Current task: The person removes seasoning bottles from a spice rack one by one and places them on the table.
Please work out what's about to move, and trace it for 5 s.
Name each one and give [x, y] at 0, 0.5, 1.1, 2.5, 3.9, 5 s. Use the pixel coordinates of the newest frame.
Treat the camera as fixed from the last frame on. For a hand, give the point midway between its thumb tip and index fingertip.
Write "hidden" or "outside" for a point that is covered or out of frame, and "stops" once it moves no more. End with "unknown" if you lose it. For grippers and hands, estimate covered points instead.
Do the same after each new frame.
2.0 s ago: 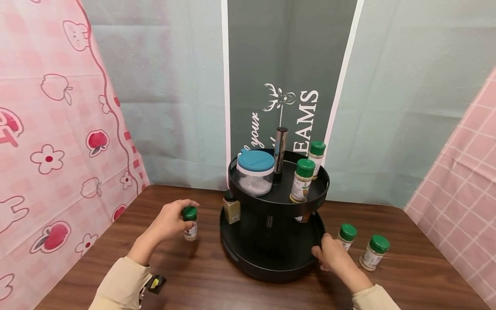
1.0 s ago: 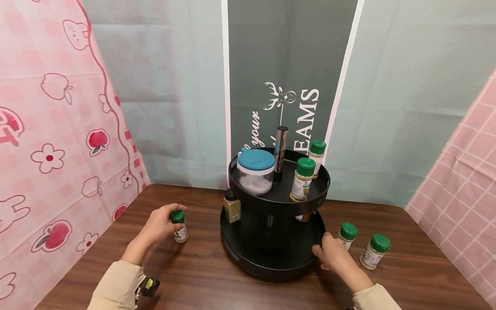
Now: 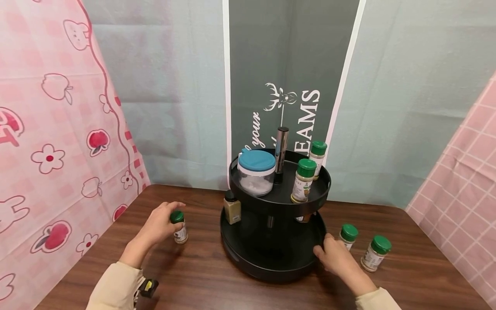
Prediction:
left hand: [186, 217] [194, 220] [212, 237] [219, 251] [254, 290] [247, 282]
right hand: [328, 247] [325, 251] [293, 257] [288, 278] [320, 269] [326, 247]

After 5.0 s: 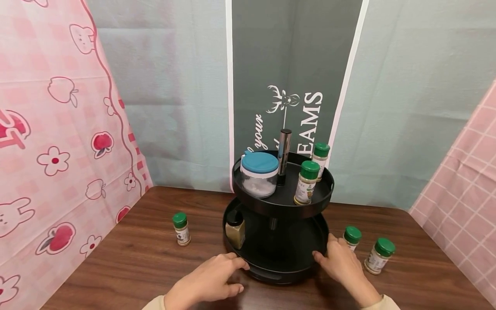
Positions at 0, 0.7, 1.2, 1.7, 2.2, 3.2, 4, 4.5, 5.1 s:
square spice bottle with black cap: [235, 230] [235, 230] [235, 230] [237, 230] [237, 229] [238, 229] [234, 219] [230, 220] [217, 219]
left hand: [250, 284] [246, 264] [239, 241] [241, 225] [246, 220] [248, 224] [243, 215] [239, 213] [227, 212]

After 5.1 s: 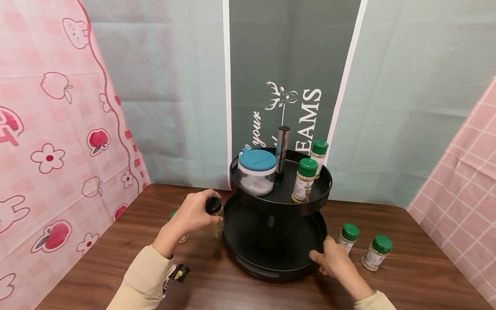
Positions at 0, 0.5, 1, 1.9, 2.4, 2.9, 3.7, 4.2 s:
square spice bottle with black cap: [215, 217] [207, 217] [206, 220] stops
left hand: [225, 211] [216, 212] [214, 216] [213, 217] [215, 216] [224, 213] [248, 243] [260, 267]
right hand: [326, 253] [326, 253] [327, 253] [327, 253] [325, 251] [327, 249] [333, 256] [338, 265]

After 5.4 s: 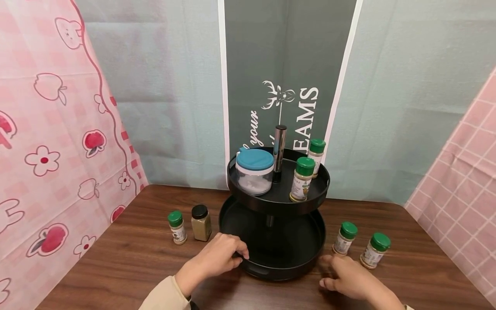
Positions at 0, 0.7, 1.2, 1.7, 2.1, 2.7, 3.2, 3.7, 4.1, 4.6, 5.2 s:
left hand: [248, 263] [234, 253] [229, 247] [240, 251] [255, 258] [268, 267] [268, 269] [268, 271] [259, 267] [246, 262] [230, 248]
right hand: [326, 277] [313, 301] [301, 303] [306, 297] [316, 288] [329, 275] [337, 266] [336, 266] [330, 277] [316, 294] [294, 304]

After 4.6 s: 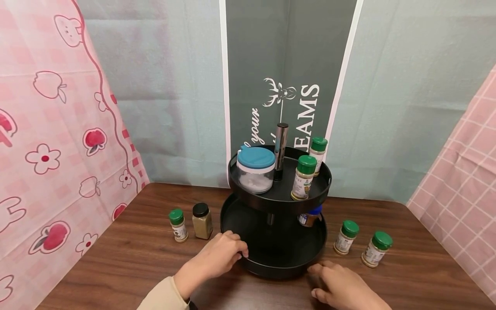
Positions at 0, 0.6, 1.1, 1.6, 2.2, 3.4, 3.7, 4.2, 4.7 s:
left hand: [247, 260] [231, 246] [229, 244] [245, 257] [269, 270] [265, 270] [256, 267] [242, 259] [234, 253]
right hand: [317, 292] [295, 302] [292, 301] [306, 296] [332, 282] [338, 273] [333, 277] [321, 295] [306, 300]

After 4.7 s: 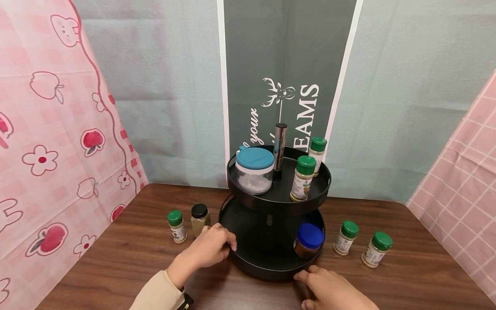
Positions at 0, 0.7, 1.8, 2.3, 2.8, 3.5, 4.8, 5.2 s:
brown jar with blue lid: [308, 240] [308, 240] [308, 240] [308, 240] [298, 246] [300, 247] [302, 245] [306, 241]
left hand: [233, 254] [228, 247] [228, 231] [227, 233] stops
right hand: [305, 301] [301, 302] [310, 283] [309, 268] [307, 255] [302, 243] [304, 239] [309, 233]

